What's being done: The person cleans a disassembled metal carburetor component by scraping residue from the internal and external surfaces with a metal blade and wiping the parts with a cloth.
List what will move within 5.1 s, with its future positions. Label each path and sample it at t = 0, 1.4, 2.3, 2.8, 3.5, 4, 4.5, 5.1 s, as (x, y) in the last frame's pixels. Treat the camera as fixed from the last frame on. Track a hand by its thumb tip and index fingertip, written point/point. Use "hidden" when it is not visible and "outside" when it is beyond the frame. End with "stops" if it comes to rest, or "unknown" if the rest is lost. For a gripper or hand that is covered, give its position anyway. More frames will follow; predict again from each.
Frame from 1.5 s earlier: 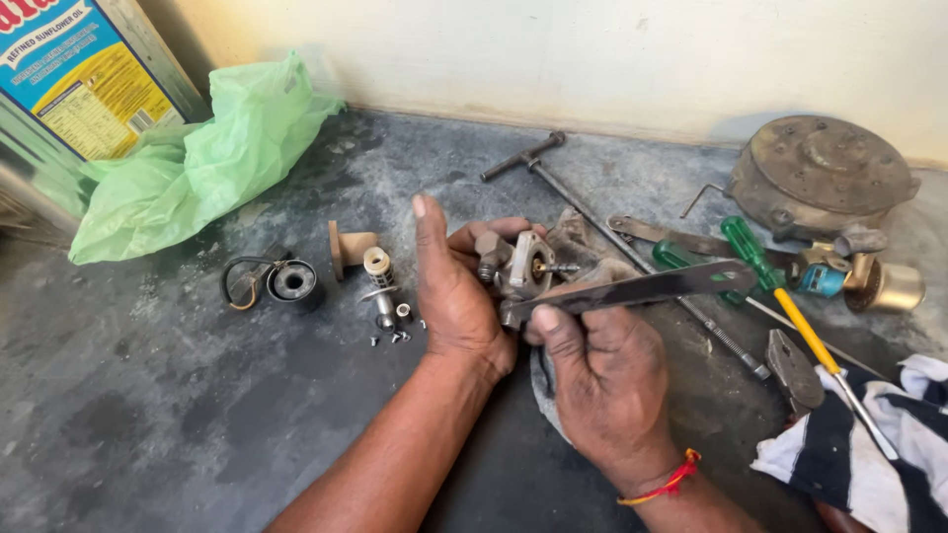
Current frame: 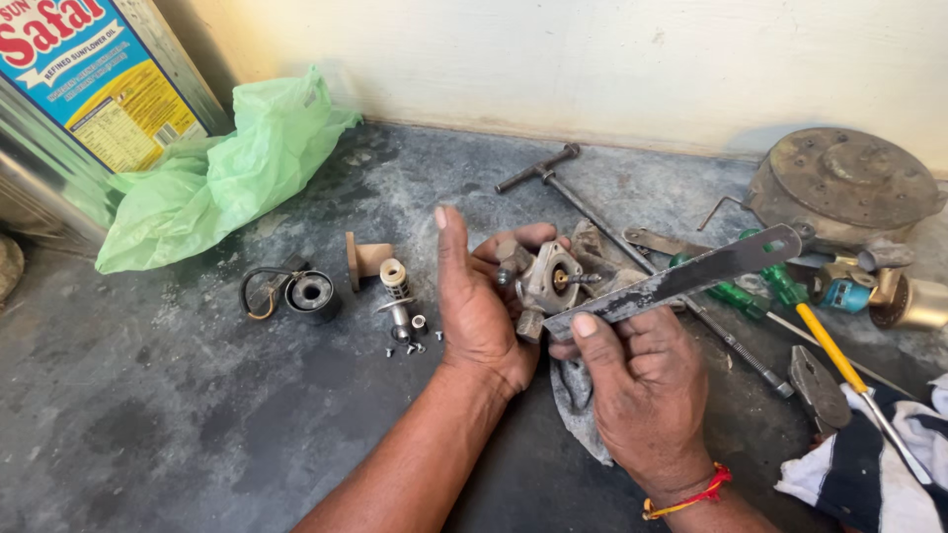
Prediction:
flat metal scraper blade: (675, 281) (639, 284) (652, 280) (647, 418) (610, 432) (605, 432) (599, 437) (598, 440)
left hand: (433, 212)/(543, 239) (498, 217)/(534, 234) stops
right hand: (584, 319)/(579, 320) (561, 327)/(566, 334) (569, 329)/(565, 324) (551, 350)/(568, 340) (557, 360)/(562, 351) (565, 360)/(559, 341) (558, 364)/(559, 345) (550, 359)/(548, 345)

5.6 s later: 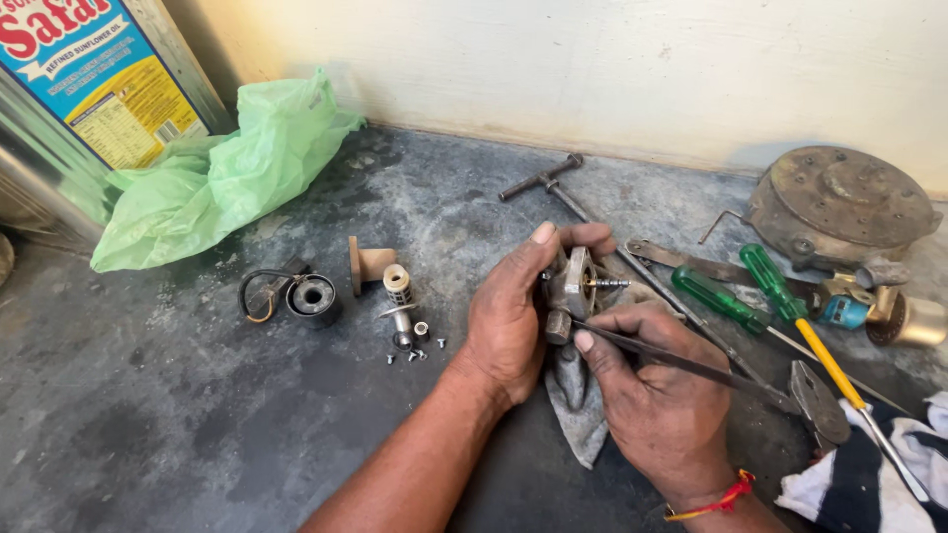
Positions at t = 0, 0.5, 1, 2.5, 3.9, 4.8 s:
metal carburetor body: (569, 293) (581, 299) (577, 293) (583, 296) (582, 303) (584, 306)
flat metal scraper blade: (687, 366) (690, 313) (691, 394) (687, 406) (662, 404) (675, 421)
left hand: (540, 229)/(598, 231) (600, 371)/(600, 246) (599, 362)/(593, 253) (579, 366)/(591, 258) (582, 367)/(596, 263) (587, 367)/(599, 266)
right hand: (583, 334)/(595, 327) (600, 327)/(596, 318) (599, 346)/(602, 326) (596, 357)/(604, 334) (600, 358)/(593, 330) (593, 363)/(588, 338)

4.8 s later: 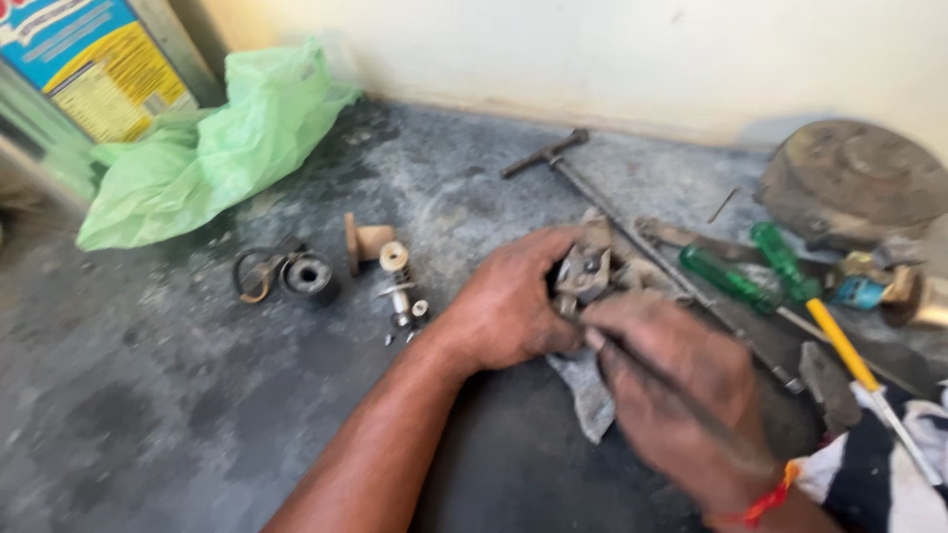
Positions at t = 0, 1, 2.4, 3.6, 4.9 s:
flat metal scraper blade: (678, 397) (661, 380) (694, 282) (697, 278) (718, 260)
left hand: (586, 341)/(599, 236) (576, 343)/(590, 237) (603, 351)/(578, 228) (598, 346)/(579, 224) (613, 356)/(582, 218)
right hand: (592, 337)/(587, 311) (587, 324)/(584, 304) (607, 298)/(605, 284) (608, 294)/(608, 281) (627, 284)/(631, 273)

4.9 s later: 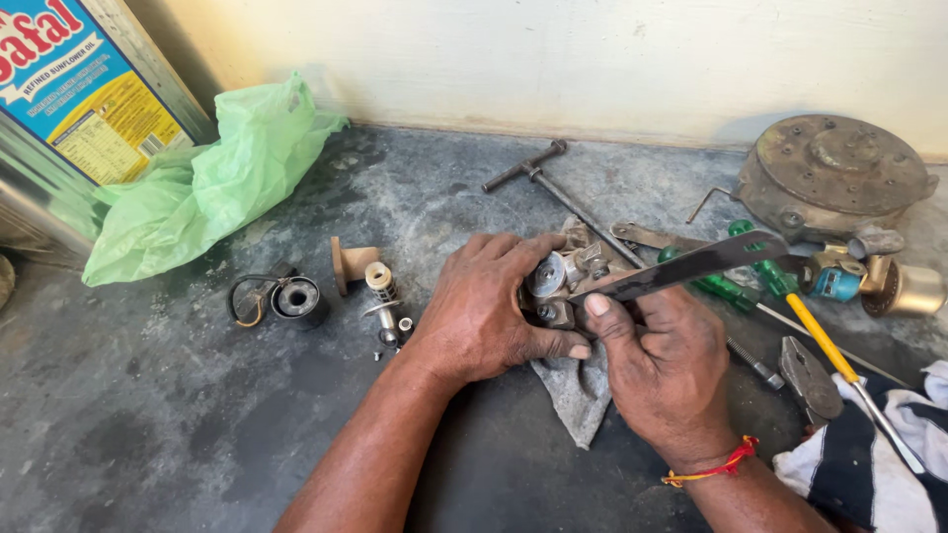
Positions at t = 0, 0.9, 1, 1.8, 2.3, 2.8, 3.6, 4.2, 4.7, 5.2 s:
flat metal scraper blade: (675, 269) (641, 235) (644, 241) (658, 235) (639, 248) (641, 257) (637, 258) (689, 241) (705, 236) (696, 234)
left hand: (586, 366)/(552, 235) (564, 353)/(564, 233) (568, 355)/(564, 236) (566, 352)/(562, 237) (565, 353)/(563, 242) (563, 359)/(559, 245) (567, 352)/(560, 240) (584, 352)/(541, 234) (573, 339)/(542, 227) (572, 330)/(546, 230)
right hand: (593, 297)/(597, 286) (580, 296)/(614, 325) (578, 296)/(604, 318) (580, 297)/(589, 302) (575, 306)/(598, 322) (575, 298)/(596, 310) (575, 312)/(588, 316) (604, 297)/(610, 320) (616, 288)/(610, 299) (608, 284)/(608, 300)

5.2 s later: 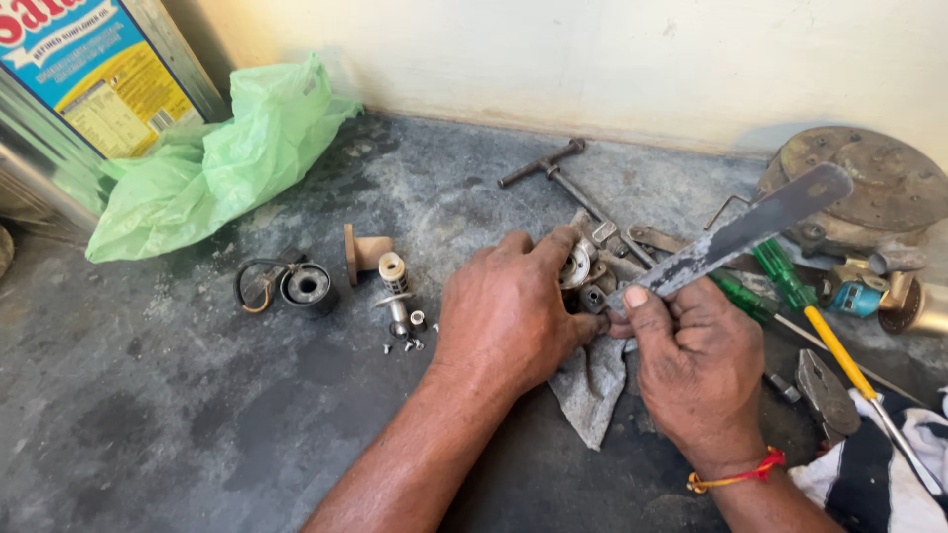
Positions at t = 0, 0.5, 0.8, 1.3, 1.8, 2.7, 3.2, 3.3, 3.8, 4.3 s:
metal carburetor body: (585, 272) (578, 275) (575, 276) (571, 281) (570, 285) (565, 285) (567, 289) (567, 287) (568, 286) (580, 288)
flat metal scraper blade: (732, 238) (714, 228) (723, 233) (730, 234) (757, 244) (753, 245) stops
left hand: (595, 331)/(573, 226) (566, 321)/(557, 216) (574, 308)/(550, 236) (581, 311)/(572, 269) (578, 334)/(567, 259) (582, 330)/(581, 248) (582, 335)/(581, 254) (583, 333)/(581, 253) (582, 326)/(578, 247) (601, 324)/(584, 246)

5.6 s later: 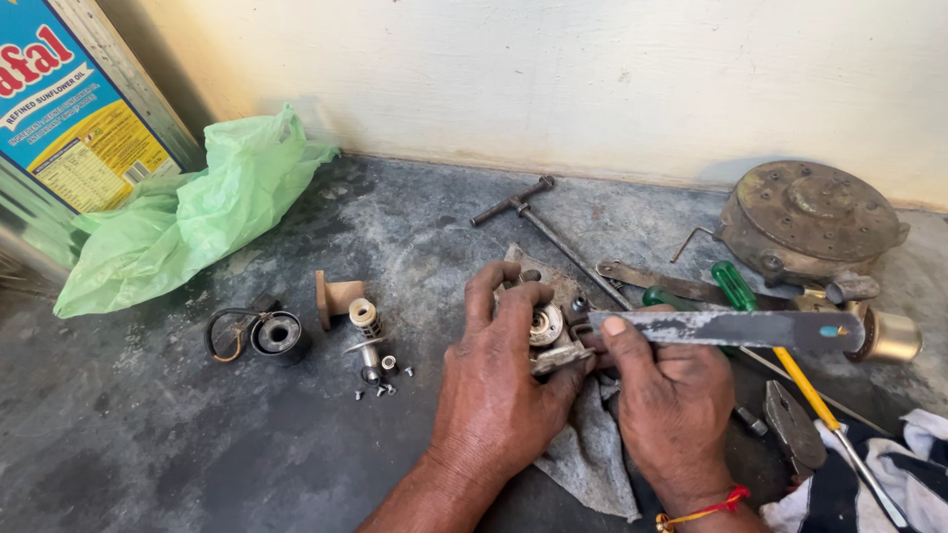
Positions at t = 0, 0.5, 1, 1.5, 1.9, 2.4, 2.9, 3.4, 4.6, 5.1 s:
metal carburetor body: (554, 332) (548, 329) (558, 332) (560, 332) (549, 323) (547, 318) (553, 327) (515, 308) (552, 349) (563, 350)
flat metal scraper blade: (726, 329) (748, 317) (701, 332) (718, 307) (715, 290) (607, 289) (600, 301) (675, 270) (666, 253) (666, 253)
grey wiping cloth: (587, 441) (587, 441) (587, 441) (587, 441) (587, 441) (587, 441) (587, 441) (587, 441) (604, 333) (599, 396)
left hand: (583, 369)/(540, 286) (578, 361)/(535, 283) (571, 370)/(546, 289) (574, 371)/(550, 292) (572, 358)/(535, 290) (570, 356)/(532, 284) (557, 370)/(547, 292) (549, 341)/(524, 263) (573, 412)/(588, 304) (601, 376)/(598, 314)
right hand: (614, 319)/(600, 337) (629, 316)/(624, 350) (609, 322)/(616, 358) (619, 315)/(615, 342) (623, 329)/(627, 330) (605, 345)/(630, 273) (605, 347)/(615, 280) (652, 322)/(688, 274) (593, 339)/(610, 307) (675, 310)/(648, 312)

